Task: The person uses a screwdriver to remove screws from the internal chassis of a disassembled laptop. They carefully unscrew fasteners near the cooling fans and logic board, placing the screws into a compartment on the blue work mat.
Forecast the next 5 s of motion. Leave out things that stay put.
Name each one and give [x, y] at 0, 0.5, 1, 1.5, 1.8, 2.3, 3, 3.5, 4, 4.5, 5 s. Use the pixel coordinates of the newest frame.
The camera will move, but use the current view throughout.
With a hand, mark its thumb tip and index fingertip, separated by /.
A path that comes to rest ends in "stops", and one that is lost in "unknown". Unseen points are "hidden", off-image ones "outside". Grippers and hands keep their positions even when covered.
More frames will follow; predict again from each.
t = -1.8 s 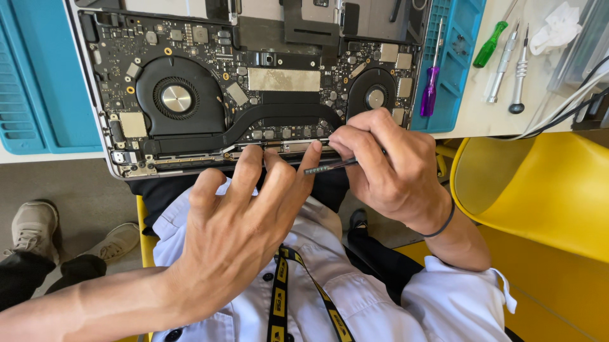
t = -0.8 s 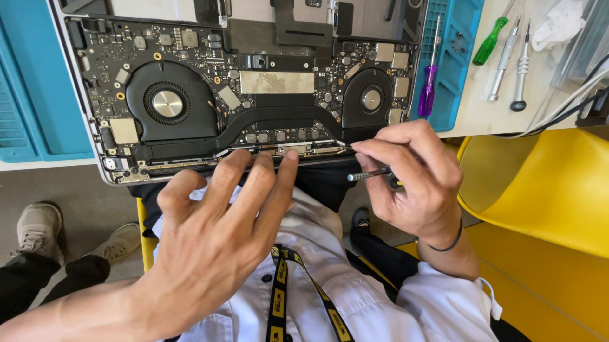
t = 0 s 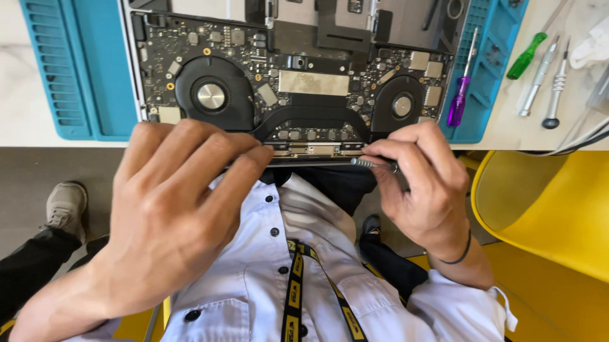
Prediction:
dark metal tweezers: [385, 166] [386, 157] [386, 157] [383, 158] [383, 158] [385, 157] [392, 160] [387, 159] [389, 160] [288, 149] [285, 141]
left hand: [251, 147]/[263, 151] [256, 149]/[259, 151] [232, 138]/[250, 153] [249, 142]/[261, 144] [264, 132]/[252, 168] [254, 143]/[279, 161] [256, 127]/[251, 175] [257, 148]/[255, 153] [256, 155]/[251, 164] [254, 168]/[247, 171] [244, 166]/[248, 166]
right hand: [370, 153]/[372, 148] [364, 156]/[375, 146] [366, 156]/[380, 147] [362, 158]/[378, 150] [363, 152]/[378, 151] [364, 158]/[378, 150] [365, 155]/[378, 148] [364, 156]/[374, 149] [358, 166]/[372, 147] [271, 148]/[287, 141] [276, 143]/[290, 135]

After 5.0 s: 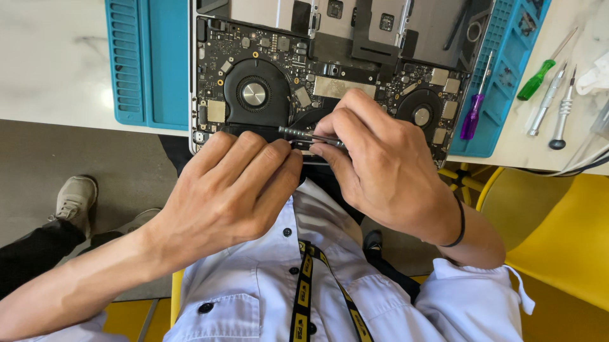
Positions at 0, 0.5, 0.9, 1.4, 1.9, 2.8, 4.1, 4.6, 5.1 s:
dark metal tweezers: [322, 139] [317, 130] [311, 139] [307, 146] [308, 150] [316, 137] [591, 99] outside outside
purple-handled screwdriver: [476, 104] [476, 104] [476, 104] [476, 104] [476, 104] [476, 104] [476, 104] [476, 104] outside
left hand: [290, 156]/[290, 157] [288, 156]/[289, 154] [293, 157]/[289, 158] [285, 173]/[297, 161] [288, 171]/[294, 160] [284, 175]/[289, 175] [334, 193]/[310, 165] [324, 196]/[305, 172] [320, 185]/[304, 160]
right hand: [313, 140]/[325, 134] [315, 143]/[327, 137] [321, 130]/[328, 143] [326, 129]/[332, 149] [331, 138]/[330, 146] [317, 140]/[328, 135] [534, 111]/[545, 116] [517, 99]/[523, 96] outside

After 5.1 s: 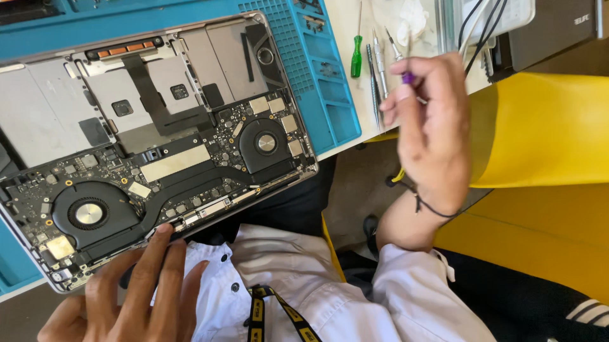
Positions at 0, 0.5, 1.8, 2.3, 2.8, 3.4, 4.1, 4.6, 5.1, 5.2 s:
purple-handled screwdriver: [407, 76] [381, 67] [355, 68] [349, 73] [361, 64] [351, 71] [378, 70] [277, 167] [213, 208] [210, 202]
left hand: [200, 255]/[175, 242] [193, 253]/[176, 227] [187, 252]/[179, 229] [186, 247]/[181, 227] [182, 253]/[181, 233] [189, 253]/[183, 234] [188, 253]/[179, 236] [141, 289]/[158, 254] [132, 295]/[151, 262] [131, 292]/[150, 261]
right hand: [409, 81]/[399, 72] [364, 61]/[360, 67] [333, 67]/[344, 67] [329, 66]/[341, 66] [326, 62]/[338, 64] [330, 71]/[329, 53] [339, 85]/[342, 67] [231, 183]/[246, 189] [148, 217]/[152, 218] [147, 209]/[148, 208]

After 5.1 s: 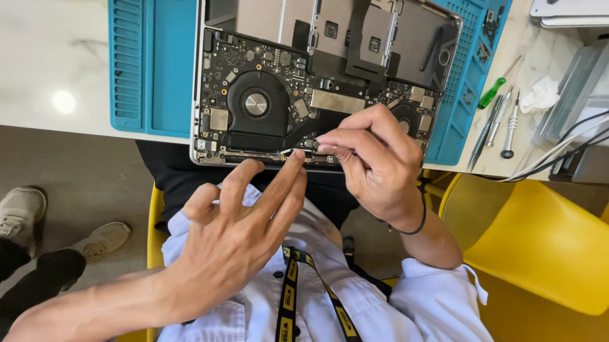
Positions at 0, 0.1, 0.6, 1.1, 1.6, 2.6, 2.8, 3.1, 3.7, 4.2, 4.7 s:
purple-handled screwdriver: [366, 158] [367, 151] [396, 136] [373, 143] [376, 169] [367, 177] [368, 177] [369, 178] [387, 168] [362, 164] [357, 163]
left hand: [268, 194]/[295, 174] [270, 191]/[294, 173] [263, 190]/[292, 172] [264, 189]/[294, 170] [316, 185]/[301, 163] [283, 163]/[301, 170] [285, 163]/[300, 170] [283, 163]/[299, 172] [300, 180]/[302, 164] [285, 191]/[319, 160] [289, 188]/[323, 158]
right hand: [326, 134]/[323, 138] [328, 127]/[326, 127] [393, 136]/[384, 102] [370, 142]/[367, 133] [377, 166]/[365, 161] [365, 175]/[357, 170] [364, 176]/[356, 171] [365, 175]/[358, 171] [393, 166]/[383, 158] [359, 167]/[361, 161] [353, 165]/[353, 158]

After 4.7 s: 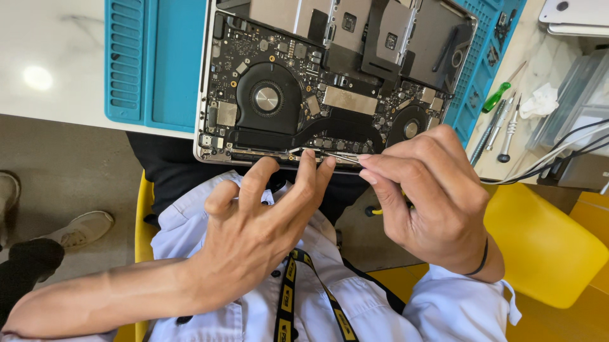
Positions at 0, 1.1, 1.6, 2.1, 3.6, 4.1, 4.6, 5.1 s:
purple-handled screwdriver: [371, 167] [361, 167] [355, 173] [355, 173] [350, 179] [351, 178] [355, 174] [352, 168]
left hand: [295, 189]/[331, 159] [290, 188]/[326, 159] [297, 194]/[321, 159] [289, 204]/[316, 167] [287, 208]/[315, 169] [291, 204]/[320, 168] [288, 205]/[316, 167] [285, 207]/[315, 167]
right hand: [367, 170]/[366, 161] [357, 174]/[360, 161] [344, 174]/[370, 168] [341, 176]/[376, 176] [352, 180]/[371, 184] [345, 175]/[379, 193] [344, 181]/[364, 160] [338, 160]/[388, 187]

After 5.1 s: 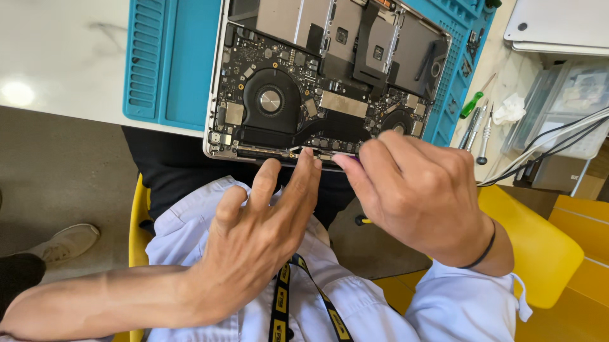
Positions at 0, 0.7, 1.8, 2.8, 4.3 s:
purple-handled screwdriver: [350, 160] [348, 163] [348, 163] hidden [521, 147]
left hand: [289, 197]/[316, 160] [291, 199]/[314, 163] [288, 198]/[317, 160] [321, 206]/[309, 177] [317, 205]/[317, 165]
right hand: [337, 153]/[383, 176] [350, 161]/[362, 161] [334, 177]/[359, 157] [339, 165]/[369, 187] [513, 135]/[513, 138]

